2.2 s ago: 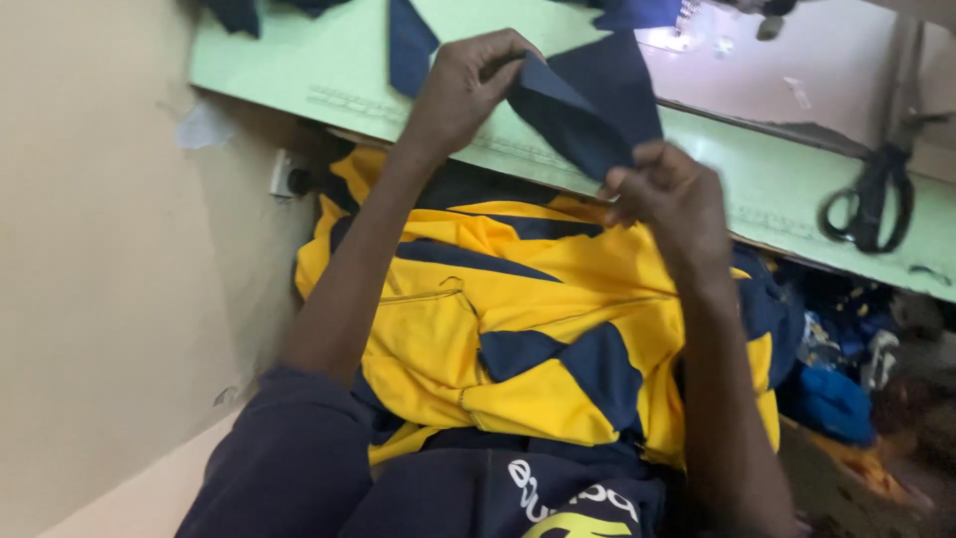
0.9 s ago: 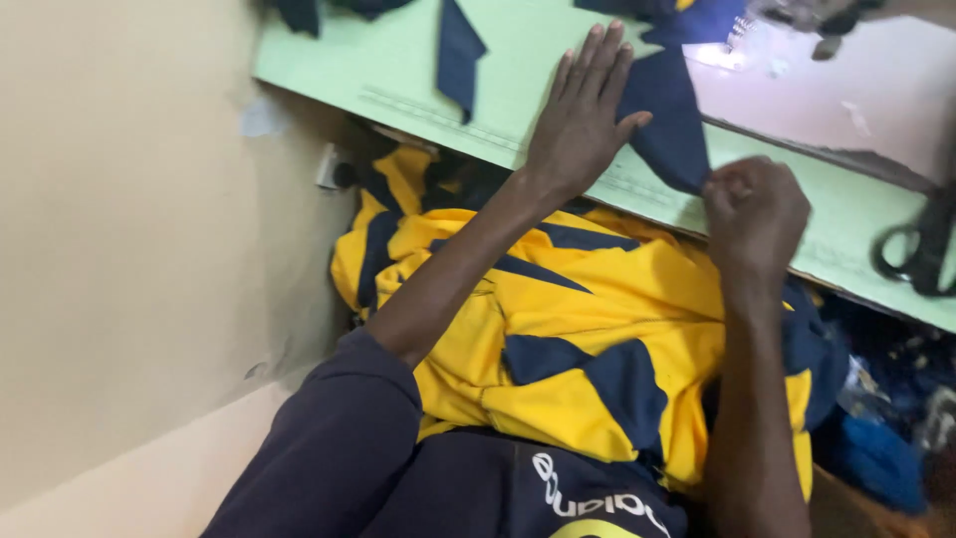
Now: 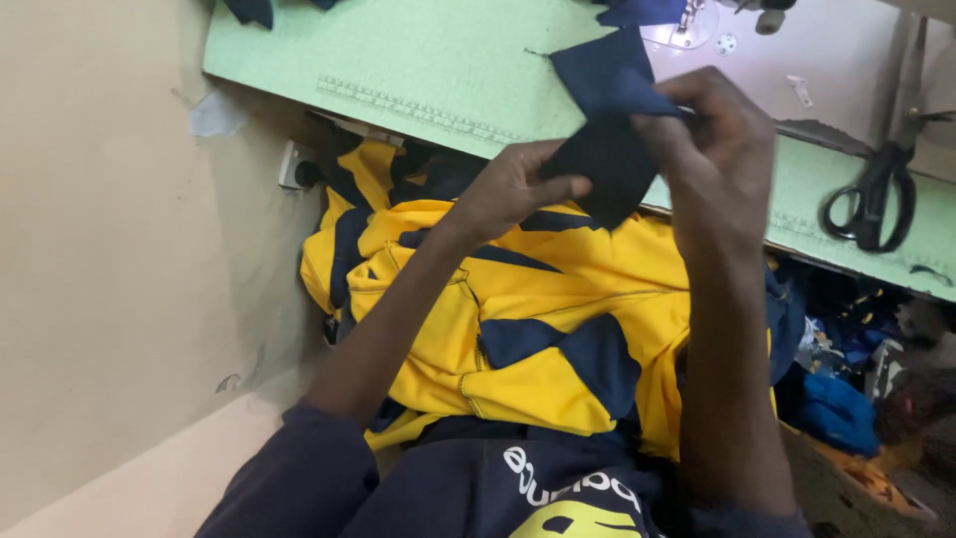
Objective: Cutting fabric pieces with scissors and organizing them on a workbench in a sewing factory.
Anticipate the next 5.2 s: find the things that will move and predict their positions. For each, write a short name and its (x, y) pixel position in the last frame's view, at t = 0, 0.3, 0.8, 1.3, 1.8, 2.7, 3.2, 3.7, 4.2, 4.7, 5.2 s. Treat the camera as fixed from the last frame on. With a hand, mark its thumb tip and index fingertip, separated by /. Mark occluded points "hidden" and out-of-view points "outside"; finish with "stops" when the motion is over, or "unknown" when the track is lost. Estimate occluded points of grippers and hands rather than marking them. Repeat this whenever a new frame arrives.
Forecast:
black-handled tailor scissors: (893, 149) (893, 149) (893, 149) (893, 149) (893, 149) (716, 300) (712, 253) (712, 245) (732, 278) (685, 239) (612, 169)
small navy fabric piece: (612, 157) (597, 185) (632, 106) (632, 112) (640, 110) (603, 108) (604, 101) (606, 103) (594, 94) (592, 90) (559, 43)
left hand: (588, 187)/(604, 163) (590, 128)/(592, 133) (636, 43)/(642, 18) unknown
right hand: (640, 103)/(637, 104) (630, 222)/(624, 234) (666, 147)/(668, 168) (659, 151)/(672, 167) (830, 213)/(838, 206) (684, 363)/(725, 358) (691, 323)/(749, 311) (694, 314)/(752, 308) (729, 336)/(729, 361) (710, 273)/(694, 317) (624, 222)/(615, 236)

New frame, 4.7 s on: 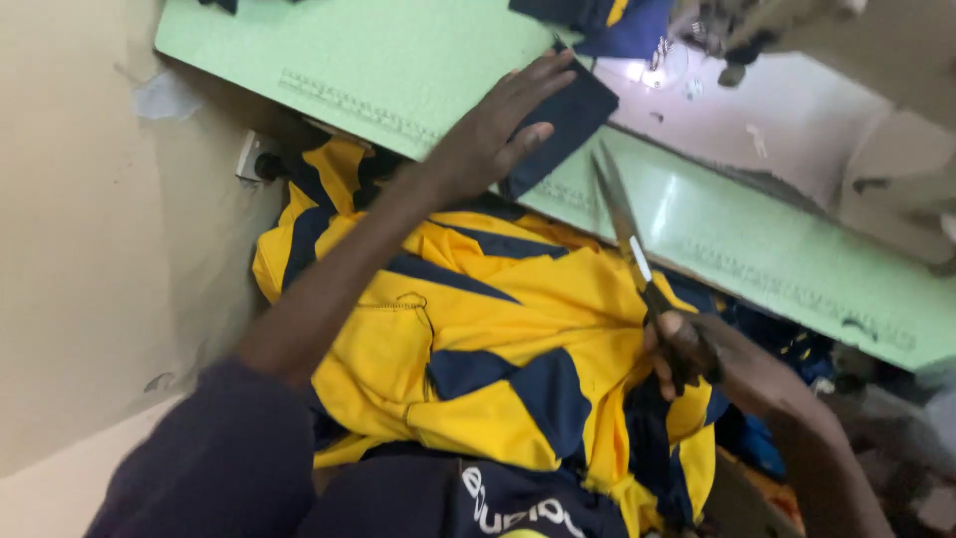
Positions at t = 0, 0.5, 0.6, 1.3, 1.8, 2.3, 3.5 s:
black-handled tailor scissors: (644, 276) (578, 198) (573, 192) (582, 205) (555, 159) (565, 151) (851, 249)
small navy fabric piece: (565, 120) (536, 69) (536, 69) (536, 69) (536, 69) (536, 69) (582, 171)
navy fabric offcut: hidden hidden hidden hidden hidden (573, 69) (865, 283)
left hand: (549, 132)/(573, 86) (543, 142)/(533, 75) (542, 144)/(533, 79) (535, 152)/(516, 91) (535, 153)/(519, 91) (532, 151)/(513, 91) (578, 144)/(574, 137)
right hand: (665, 313)/(646, 353) (586, 254)/(577, 264) (579, 252)/(585, 279) (590, 271)/(609, 291) (559, 221)/(585, 254) (576, 201)/(586, 243) (779, 294)/(814, 326)

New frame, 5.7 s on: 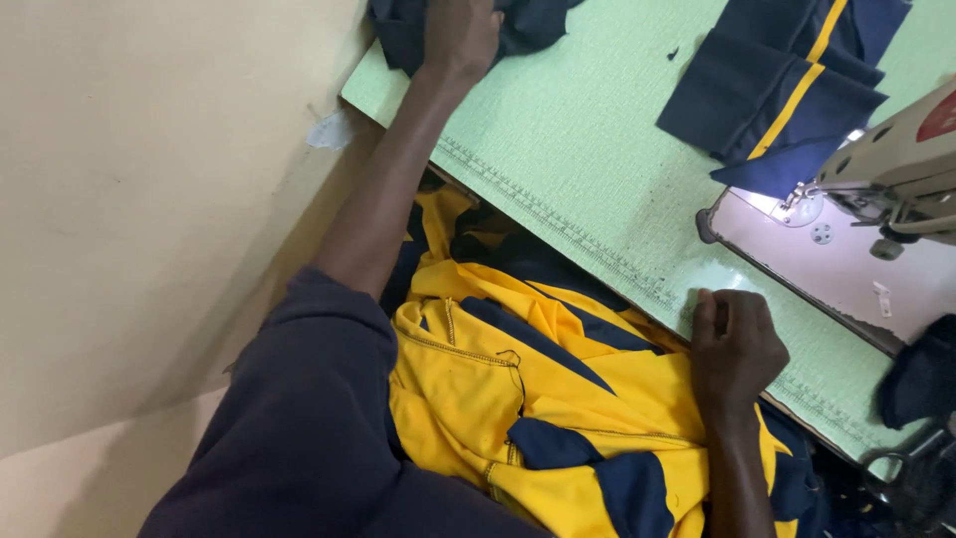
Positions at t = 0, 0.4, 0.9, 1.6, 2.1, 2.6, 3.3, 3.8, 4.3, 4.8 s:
small navy fabric piece: (919, 377) (919, 377) (919, 377) (919, 377) (919, 377) (919, 377) (919, 377) (919, 377) (919, 377) (884, 355)
crumpled pile of navy fabric: (485, 22) (537, 79) (554, 89) (402, 41) (424, 52) stops
navy panel with yellow stripe: hidden hidden hidden (568, 92) (568, 92) (578, 83) (697, 196) (654, 353) (665, 351) (675, 336)
left hand: (501, 9)/(495, 21) (575, 159)/(603, 135) (574, 122)/(604, 54) (542, 45)/(598, 21) (602, 122)/(604, 63) (581, 112)/(581, 105) (694, 260)/(738, 228) (732, 174)/(757, 166) (745, 265)/(781, 211) (836, 363)/(866, 360)
right hand: (711, 291)/(715, 310) (709, 289)/(712, 307) (710, 291)/(714, 310) (703, 292)/(713, 305) (716, 289)/(722, 307) (715, 285)/(722, 302) (693, 282)/(708, 262) (673, 487)/(654, 467) (923, 380)/(940, 384) (884, 356)/(886, 360)

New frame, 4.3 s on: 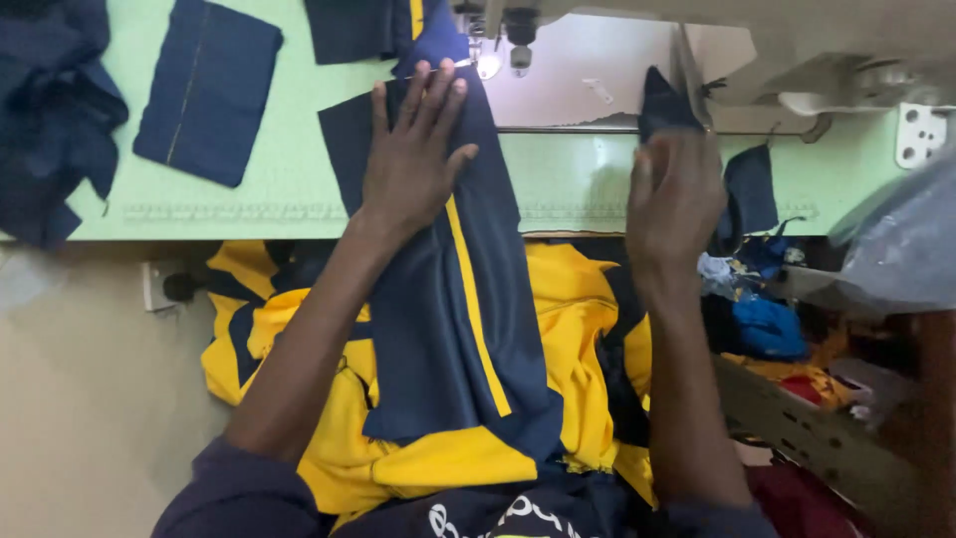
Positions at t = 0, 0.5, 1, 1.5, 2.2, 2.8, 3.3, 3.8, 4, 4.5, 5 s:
small navy fabric piece: (665, 108) (621, 145) stops
navy panel with yellow stripe: (453, 269) (439, 255) (439, 255) (439, 255) (446, 254) (443, 257) (430, 233) (418, 222) (419, 223) (401, 173) (400, 131)
navy fabric triangle: hidden hidden (699, 130) (492, 155) (467, 100) (474, 94) (467, 85) (459, 74) (461, 77) (440, 20) hidden
left hand: (474, 147)/(463, 80) (589, 182)/(606, 164) (600, 170)/(621, 147) (474, 151)/(477, 133) (458, 71)/(447, 46) (483, 122)/(473, 77) (479, 112)/(473, 64) (476, 103)/(475, 69) (474, 115)/(475, 85) (449, 68)/(459, 65) unknown
right hand: (645, 154)/(652, 151) (622, 149)/(627, 152) (729, 121)/(730, 115) (506, 156)/(513, 135) (484, 129)/(484, 130) (498, 81)/(491, 72) (606, 54)/(579, 33) (768, 130)/(762, 171) (726, 128)/(719, 179) (458, 252)/(449, 217) (528, 150)/(523, 139)

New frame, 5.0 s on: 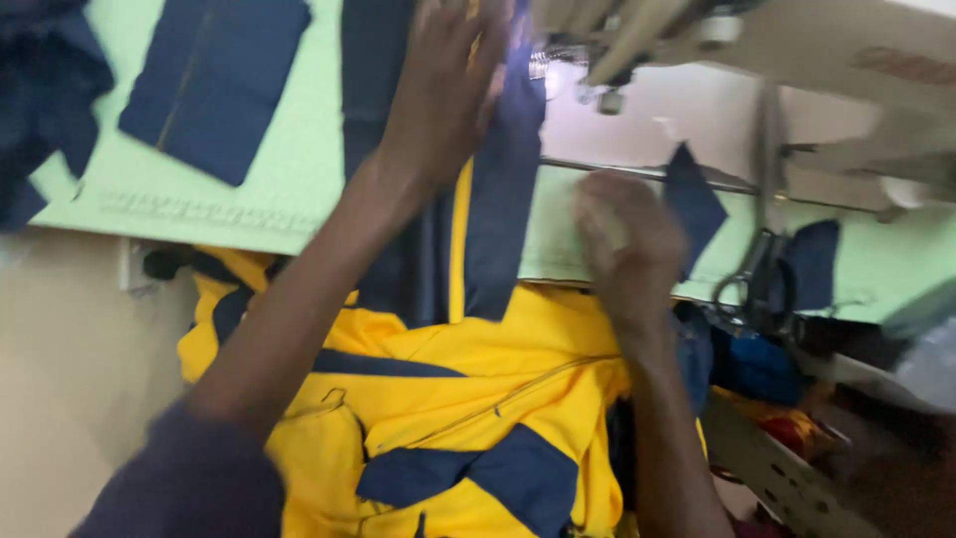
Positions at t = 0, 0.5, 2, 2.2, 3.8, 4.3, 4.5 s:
small navy fabric piece: (692, 206) (692, 206) (692, 206) (692, 206) (692, 206) (695, 191) (687, 187)
navy panel with yellow stripe: (442, 153) (449, 102) (436, 108) (436, 108) (445, 116) (444, 125) (444, 125)
right hand: (588, 202)/(585, 189) (677, 140)/(691, 130) (556, 160)/(548, 166) (559, 128)/(559, 143) (539, 227)/(538, 209) (682, 215)/(691, 216) (682, 210)/(688, 206)

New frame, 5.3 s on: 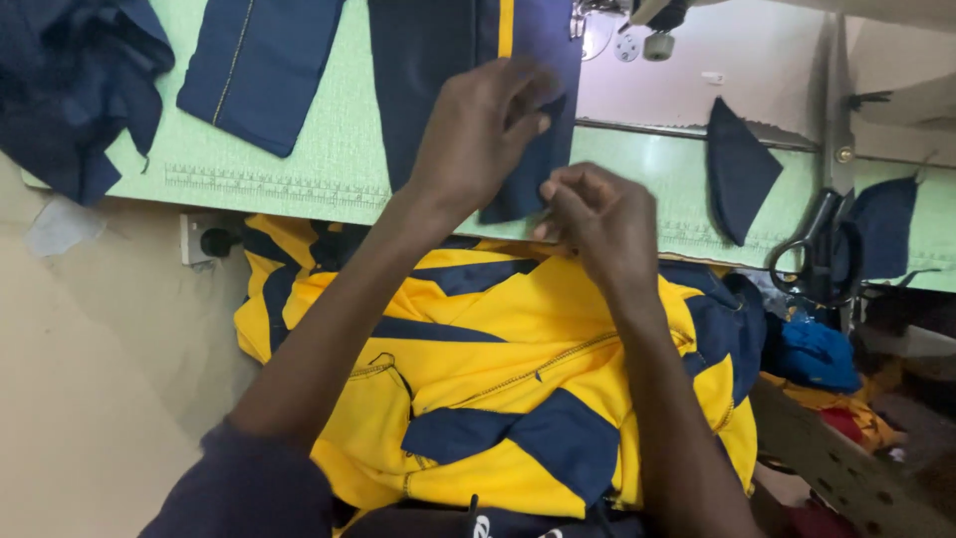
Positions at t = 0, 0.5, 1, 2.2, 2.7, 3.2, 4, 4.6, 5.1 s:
navy panel with yellow stripe: (463, 52) (430, 111) (452, 90) (447, 12) outside outside outside (432, 0) (432, 0)
folded navy panel with seam: (260, 66) (260, 66) (260, 66) (260, 66) (260, 66) (260, 66) (260, 66) (295, 34) (349, 175)
navy fabric triangle: (530, 172) (546, 169) (556, 162) (548, 89) (547, 32) outside outside (522, 8) (522, 8)
left hand: (551, 119)/(557, 81) (564, 118)/(568, 68) (561, 132)/(567, 121) (556, 101)/(574, 57) (544, 98)/(553, 83) (541, 39)/(557, 32) (492, 14)/outside (253, 26)/(271, 40) (343, 119)/(348, 112)
right hand: (546, 182)/(541, 187) (567, 177)/(566, 184) (559, 180)/(564, 173) (612, 88)/(595, 55) (635, 107)/(620, 81) (905, 206)/(924, 153) (588, 163)/(577, 158) (564, 151)/(564, 145) (387, 210)/(377, 185)

